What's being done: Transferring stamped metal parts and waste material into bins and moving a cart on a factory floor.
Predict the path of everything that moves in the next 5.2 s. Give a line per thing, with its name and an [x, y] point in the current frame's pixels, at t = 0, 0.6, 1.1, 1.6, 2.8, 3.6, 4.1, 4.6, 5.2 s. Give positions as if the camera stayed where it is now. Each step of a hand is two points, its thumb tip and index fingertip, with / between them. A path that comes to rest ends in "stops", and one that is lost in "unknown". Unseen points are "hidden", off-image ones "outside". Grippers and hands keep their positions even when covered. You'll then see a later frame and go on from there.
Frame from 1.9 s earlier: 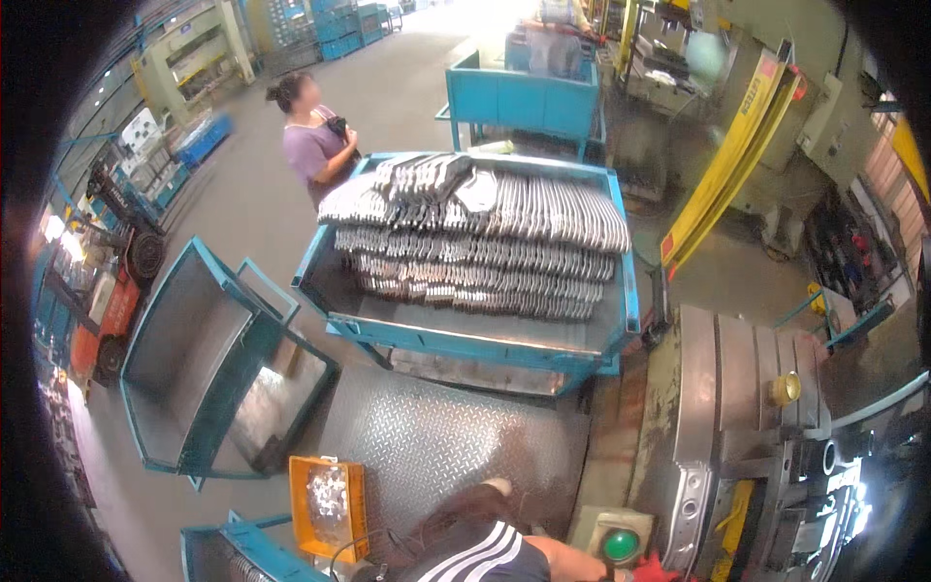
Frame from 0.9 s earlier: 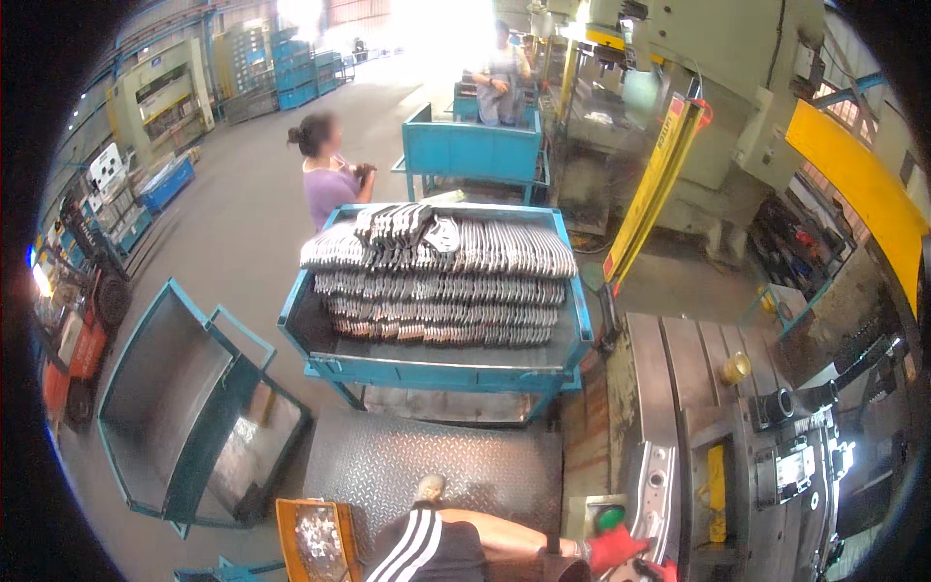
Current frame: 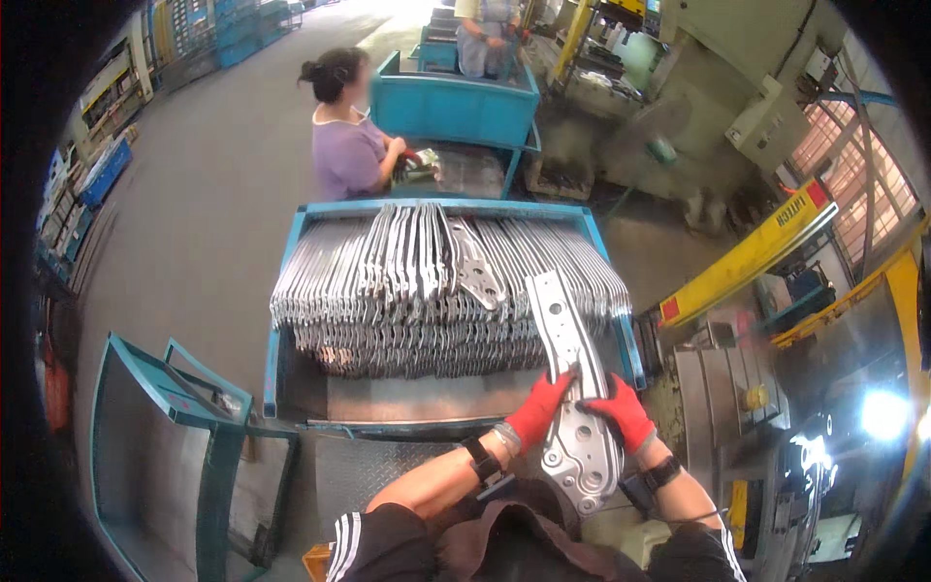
stamped metal bracket with holes: [573, 390] [548, 303] [534, 307] [534, 297] [476, 258] [476, 253] [485, 266] stops
stamped metal bracket with holes: [474, 266] [474, 266] [472, 255] [472, 247] [456, 235] hidden hidden hidden hidden
left hand: [575, 370]/[579, 370] [548, 324]/[553, 287] [513, 311]/[503, 275] [490, 280]/[495, 264] [511, 329]/[491, 272] [486, 323]/[473, 266] [387, 269]/[350, 249] [368, 300]/[333, 280] [382, 468]/[379, 467]
right hand: [586, 405]/[594, 379] [558, 308]/[570, 300] [549, 304]/[557, 295] [548, 301]/[567, 280] [497, 229]/[497, 223] [484, 270]/[488, 261] [503, 298]/[504, 289] [517, 305]/[528, 290] [534, 438]/[533, 430]

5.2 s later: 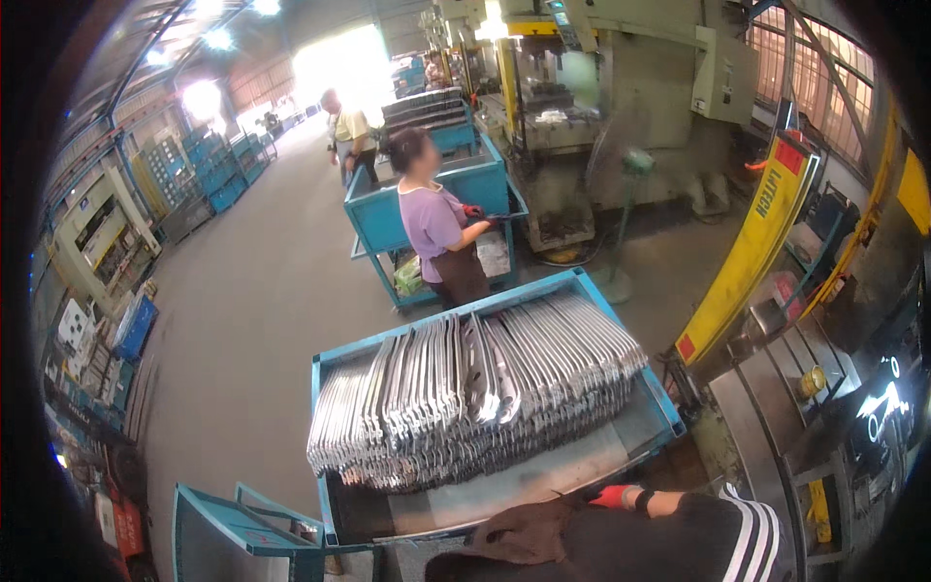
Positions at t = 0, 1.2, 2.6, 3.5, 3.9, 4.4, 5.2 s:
large metal scrap tray with yellow edge: [822, 509] [822, 509] [822, 509] [822, 503] [813, 517] [799, 546] outside
left hand: [450, 567]/[448, 566] outside outside [816, 499]/[826, 483] [792, 530]/[796, 524] [806, 511]/[812, 494] outside
right hand: [590, 507]/[591, 498] [536, 494]/[529, 492] outside outside outside outside outside

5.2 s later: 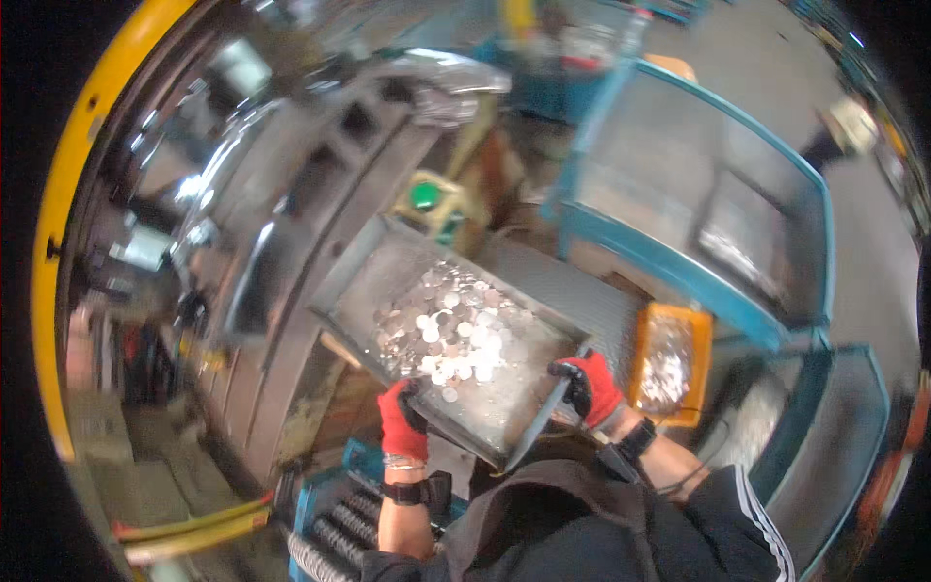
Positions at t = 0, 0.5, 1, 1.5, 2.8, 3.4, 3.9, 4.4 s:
large metal scrap tray with yellow edge: [448, 342] [678, 399] [680, 416] [680, 404] [682, 435] [669, 356] [398, 328] [312, 315]
left hand: [409, 387]/[417, 385] [593, 396]/[595, 403] [648, 402]/[648, 409] [647, 388]/[640, 402] [629, 439]/[634, 431] [633, 397]/[632, 391] [393, 391]/[393, 382] [289, 329]/[302, 329]
right hand: [557, 361]/[557, 366] [702, 454]/[697, 455] [704, 458]/[697, 463] [714, 438]/[705, 443] [721, 453]/[713, 459] [733, 437]/[731, 429] [523, 357]/[521, 350] [407, 292]/[405, 305]

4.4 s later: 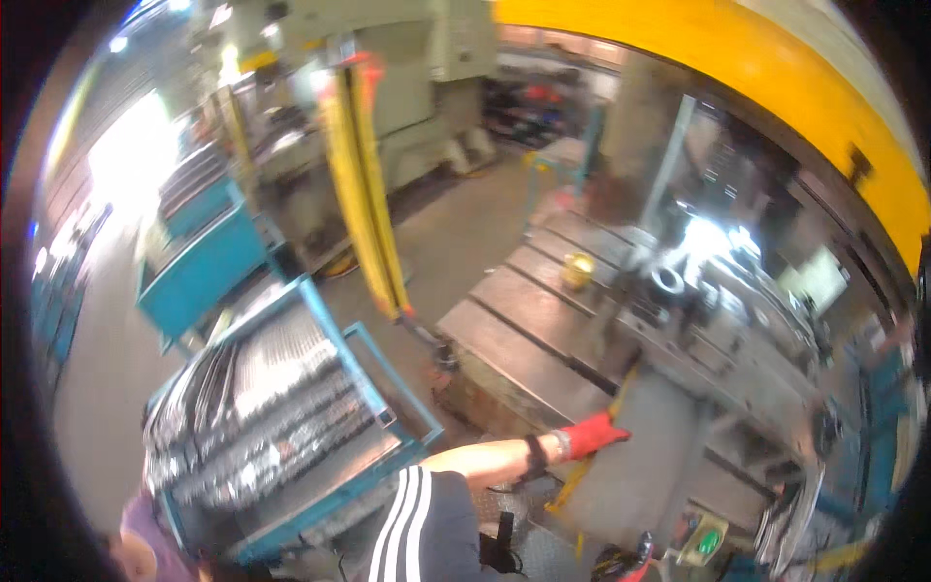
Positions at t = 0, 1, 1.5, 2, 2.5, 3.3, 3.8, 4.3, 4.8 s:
large metal scrap tray with yellow edge: [637, 454] [665, 392] stops
small dark metal scrap tray: hidden hidden [711, 475] [666, 558] outside outside outside outside [695, 516]
left hand: [633, 438]/[620, 432] [538, 501]/[516, 482] [606, 551]/[596, 526] [616, 570]/[629, 561] outside outside outside outside [666, 512]/[676, 497]
right hand: [637, 543]/[624, 536] [745, 440]/[748, 429] [689, 504]/[691, 491] outside outside outside outside outside outside

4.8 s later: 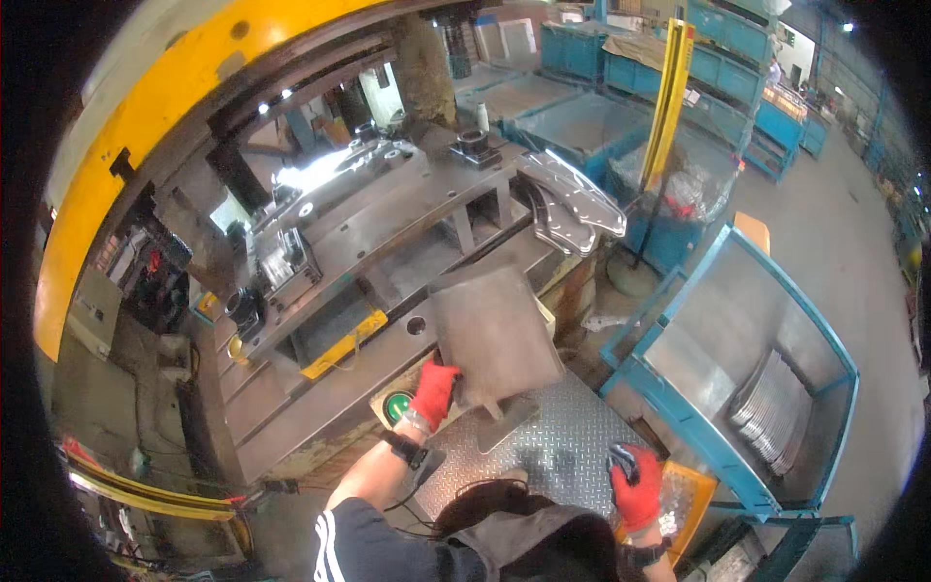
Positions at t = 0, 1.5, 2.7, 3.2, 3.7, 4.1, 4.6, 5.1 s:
small dark metal scrap tray: [492, 335] [450, 281] hidden hidden hidden hidden hidden hidden
empty blue cart with hinged side flap: [778, 556] [778, 556] [778, 556] hidden hidden hidden outside outside
left hand: [465, 369]/[461, 349] [424, 301]/[419, 301] [601, 367]/[607, 341] [703, 510]/[726, 489] [680, 554]/[701, 534] outside outside outside
right hand: [618, 471]/[628, 451] [627, 495]/[636, 489] outside unknown

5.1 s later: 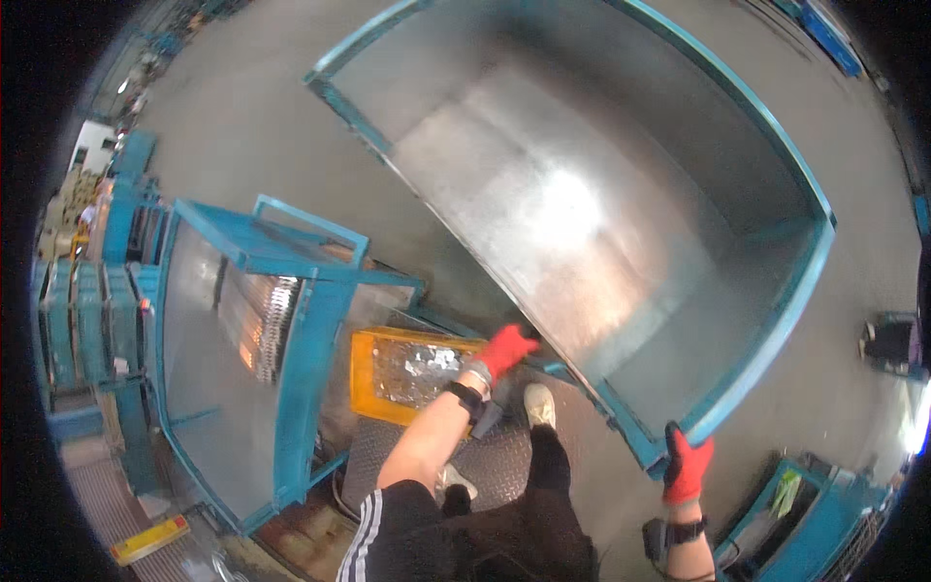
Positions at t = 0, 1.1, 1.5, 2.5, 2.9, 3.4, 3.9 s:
empty blue cart with hinged side flap: [575, 218] [559, 195] [558, 193] [543, 204] [546, 222] [557, 217] [574, 240]
left hand: [541, 345]/[534, 337] [377, 153]/[379, 156] [369, 166]/[382, 167] [437, 212]/[439, 217] [449, 254]/[446, 257] [435, 293]/[440, 301] [500, 336]/[500, 331]
right hand: [676, 430]/[688, 423] [675, 488]/[693, 473] [665, 492]/[697, 475] [687, 475]/[710, 465] [682, 459]/[706, 451] [703, 413]/[707, 412] [796, 420]/[795, 404]

